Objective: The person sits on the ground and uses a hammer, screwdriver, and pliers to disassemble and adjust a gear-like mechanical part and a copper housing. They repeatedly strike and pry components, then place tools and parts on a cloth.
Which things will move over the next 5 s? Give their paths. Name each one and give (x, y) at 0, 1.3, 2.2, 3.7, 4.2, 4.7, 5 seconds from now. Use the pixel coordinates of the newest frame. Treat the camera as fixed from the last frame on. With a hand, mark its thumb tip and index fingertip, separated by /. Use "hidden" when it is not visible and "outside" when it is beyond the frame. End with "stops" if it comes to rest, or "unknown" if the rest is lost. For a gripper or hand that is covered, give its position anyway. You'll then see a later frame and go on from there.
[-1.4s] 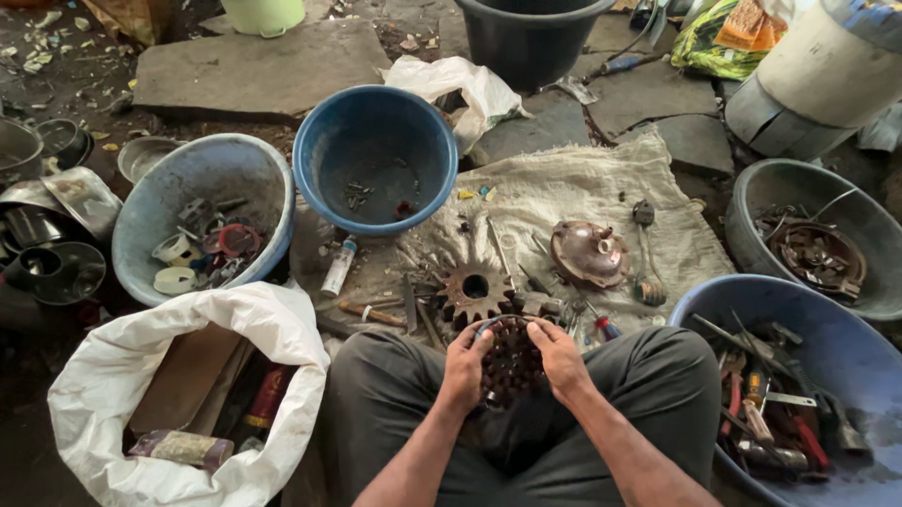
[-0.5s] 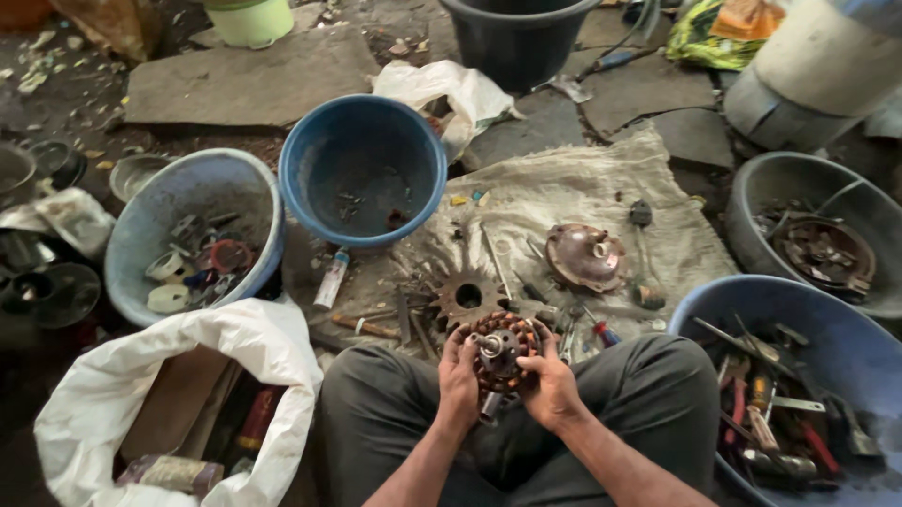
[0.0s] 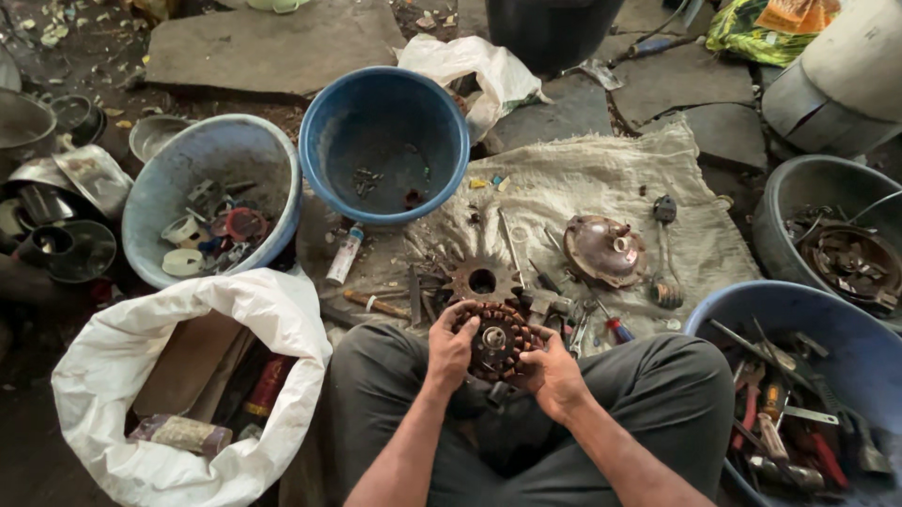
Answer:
round copper-wound motor stator: (492, 341) (479, 285) stops
left hand: (476, 318)/(475, 305) (474, 248)/(476, 249) (464, 249)/(463, 252) stops
right hand: (525, 353)/(528, 328) (501, 301)/(508, 292) (494, 332)/(493, 288) (494, 327)/(499, 292) (488, 333)/(499, 298) (477, 334)/(489, 291) (480, 333)/(493, 291)

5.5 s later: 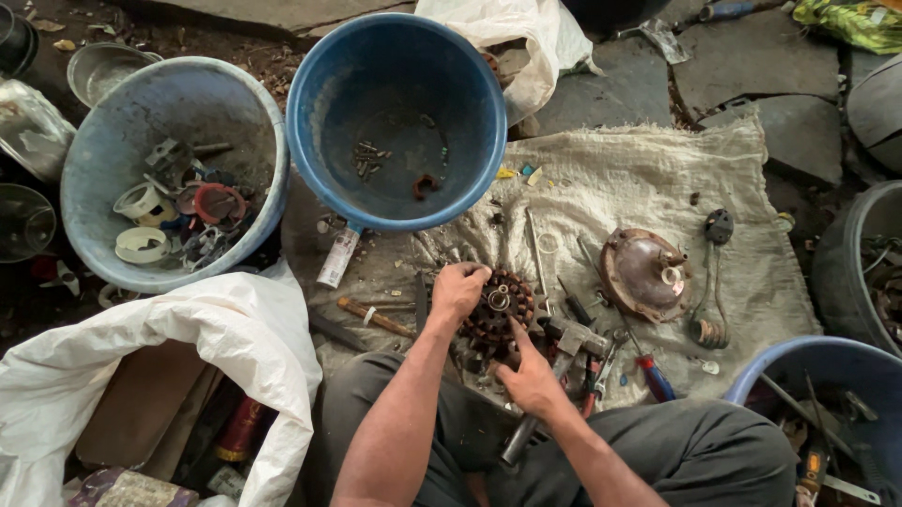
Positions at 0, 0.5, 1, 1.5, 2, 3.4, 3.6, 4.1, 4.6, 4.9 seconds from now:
round copper-wound motor stator: (499, 307) (499, 308) (499, 308) (498, 308) (497, 310) (492, 304) (453, 287) (512, 319) (502, 316) (497, 307)
left hand: (486, 269)/(484, 269) (488, 269)/(486, 269) (487, 269)/(485, 268) (486, 269)/(484, 268) (480, 287)/(472, 274) (496, 321)/(482, 304) (431, 285)/(431, 283) (466, 298)/(485, 299) (471, 300)/(461, 309) (468, 288)/(464, 293)
right hand: (493, 364)/(512, 312) (501, 365)/(512, 317) (502, 361)/(513, 313) (504, 359)/(521, 322) (496, 368)/(517, 323) (567, 385)/(576, 357) (560, 390)/(568, 362) (544, 357)/(536, 329) (525, 375)/(534, 328) (526, 374)/(533, 330)

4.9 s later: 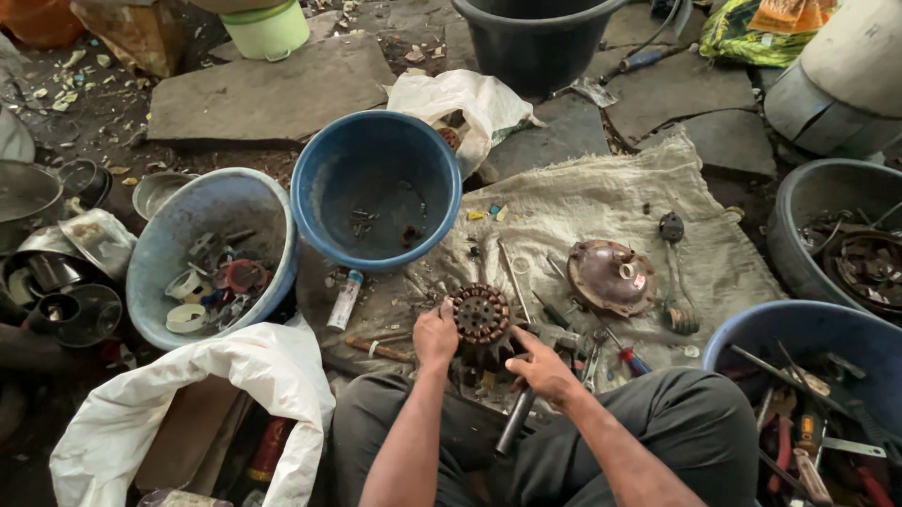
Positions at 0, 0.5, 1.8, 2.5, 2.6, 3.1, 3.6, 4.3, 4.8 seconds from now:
left hand: (449, 301)/(450, 308) (460, 313)/(456, 330) (471, 305)/(461, 294) (468, 303)/(463, 295) (469, 304)/(466, 297) (469, 305)/(463, 297) (470, 303)/(464, 295) (469, 302)/(466, 296) (457, 306)/(450, 299)
right hand: (510, 365)/(513, 329) (505, 371)/(509, 327) (508, 368)/(511, 337) (496, 377)/(500, 328) (499, 373)/(503, 328) (498, 373)/(503, 330) (493, 380)/(501, 340) (487, 381)/(484, 371) (500, 369)/(499, 349)

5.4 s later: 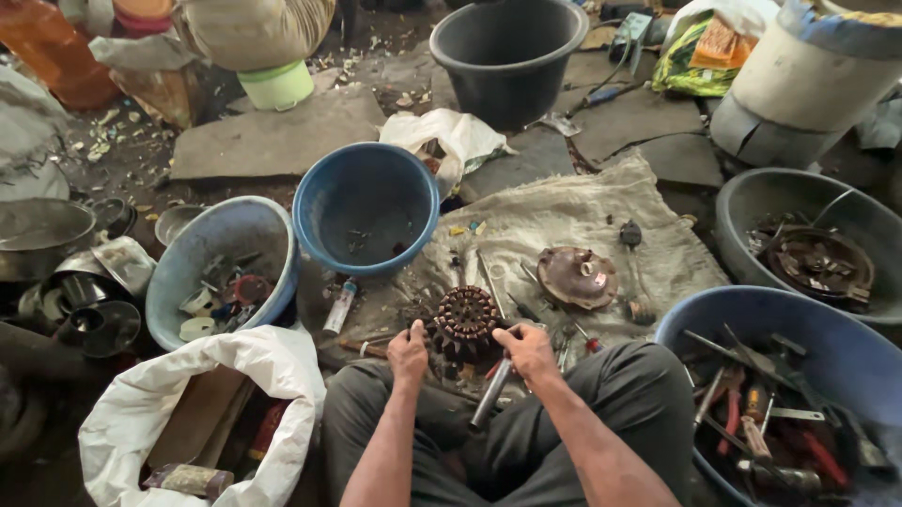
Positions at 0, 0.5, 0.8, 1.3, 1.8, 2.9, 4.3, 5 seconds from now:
round copper-wound motor stator: (467, 314) (467, 314) (467, 314) (467, 314) (467, 314) (471, 303) (437, 284) (453, 285)
metal-handled hammer: (500, 376) (500, 376) (500, 376) (513, 373) (527, 348) (527, 352) (510, 338) (510, 338)
left hand: (417, 321)/(422, 335) (433, 342)/(425, 328) (446, 367)/(440, 351) (485, 370)/(474, 366) (524, 380)/(519, 365) (476, 304)/(468, 290) (430, 282)/(430, 276) (431, 284)/(449, 278)
right hand: (496, 331)/(500, 341) (494, 359)/(494, 356) (492, 368)/(496, 359) (558, 318)/(555, 306) (565, 316)/(573, 305) (531, 338)/(517, 355) (566, 259)/(586, 247) (472, 275)/(474, 280)

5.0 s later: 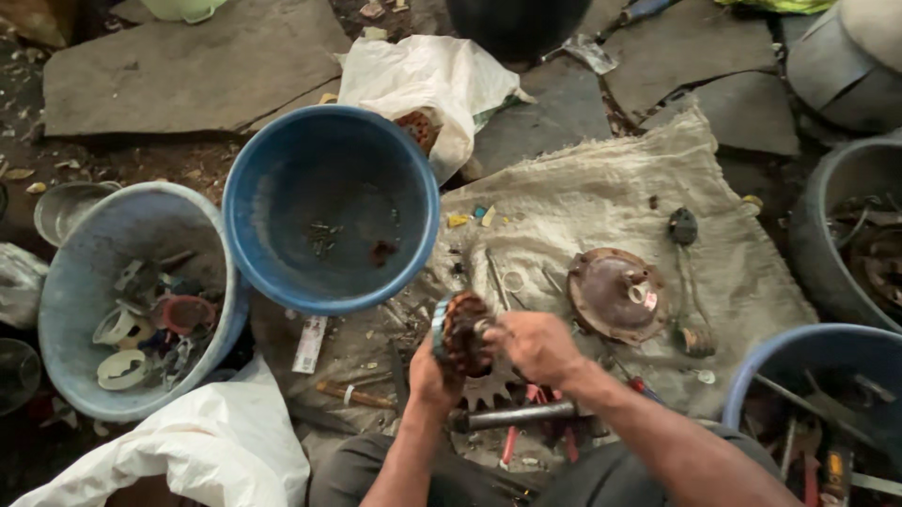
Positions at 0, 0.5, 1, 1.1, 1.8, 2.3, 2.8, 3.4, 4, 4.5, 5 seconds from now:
round copper-wound motor stator: (462, 334) (529, 242) (533, 248) stops
domed copper-coloured housing: (617, 294) (617, 294) (621, 299) (623, 295) (586, 319) (473, 349) stops
metal-handled hammer: (533, 414) (533, 414) (533, 414) (533, 414) (533, 414) (533, 414) (542, 427) (540, 449) (552, 434) stops
long screwdriver with blue and red handle: (622, 369) (622, 369) (622, 369) (622, 369) (622, 369) (622, 369) (622, 369) (622, 369) (622, 369) (622, 369) (602, 360)
left hand: (432, 326)/(456, 315) (429, 316)/(438, 313) (420, 314)/(433, 327) (416, 313)/(433, 327) (420, 318)/(425, 321) (424, 314)/(428, 315) (418, 328)/(421, 324) (424, 351)/(422, 338) (417, 331)/(416, 327) (421, 327)/(420, 325) (419, 336)/(413, 332)
right hand: (493, 337)/(494, 336) (548, 231)/(552, 231) (626, 279)/(644, 267) (625, 285)/(644, 282) (579, 316)/(600, 304) (452, 352)/(468, 333) (549, 439)/(551, 406) (544, 432)/(552, 396) (628, 379)/(635, 378) (681, 357)/(677, 353) (634, 404)/(638, 392)

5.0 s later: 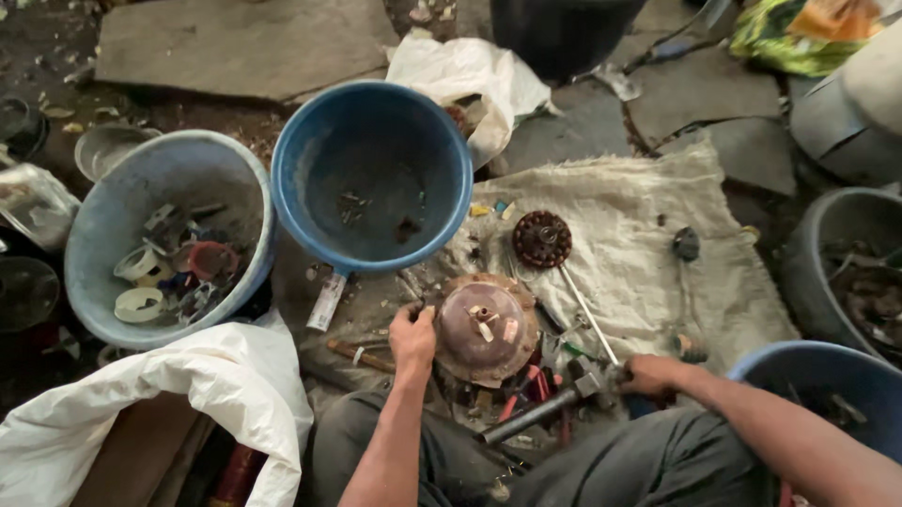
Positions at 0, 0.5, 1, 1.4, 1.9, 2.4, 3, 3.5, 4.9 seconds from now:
long screwdriver with blue and red handle: (598, 335) (668, 342) (647, 415) (604, 341) (621, 344) (605, 336) (615, 322) (626, 222) (557, 284)
left hand: (429, 304)/(422, 302) (483, 312)/(478, 299) (555, 356)/(562, 342) (547, 344)/(555, 330) (542, 340)/(551, 333) (543, 344)/(553, 333) (496, 324)/(496, 326) (499, 310)/(488, 304) (501, 309)/(491, 304)
right hand: (618, 390)/(622, 381) (727, 389)/(734, 374) (610, 311)/(623, 265) (577, 287)/(601, 240) (585, 297)/(607, 249) (555, 296)/(601, 261) (601, 281)/(627, 269) (620, 265)/(647, 255) (648, 246)/(646, 247)

